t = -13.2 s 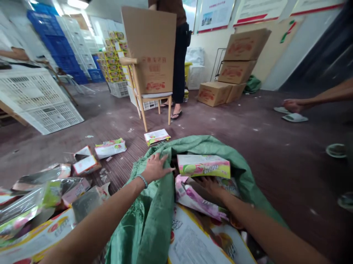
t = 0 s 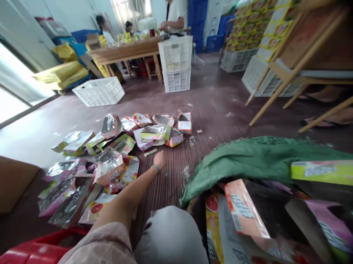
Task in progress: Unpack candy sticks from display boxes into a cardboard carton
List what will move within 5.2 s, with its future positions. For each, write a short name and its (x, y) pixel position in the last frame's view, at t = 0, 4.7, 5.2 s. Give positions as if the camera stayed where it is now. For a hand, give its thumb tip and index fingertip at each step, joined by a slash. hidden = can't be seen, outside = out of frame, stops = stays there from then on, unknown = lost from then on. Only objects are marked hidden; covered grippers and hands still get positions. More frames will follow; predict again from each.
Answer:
peach display box with clear window: (109, 166) (141, 154) hidden
left hand: (166, 155)/(166, 155) (128, 165)/(132, 166) unknown

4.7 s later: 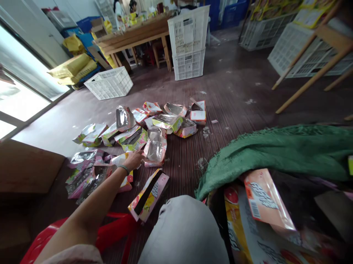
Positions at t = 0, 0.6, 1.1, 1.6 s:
peach display box with clear window: (155, 146) hidden hidden outside

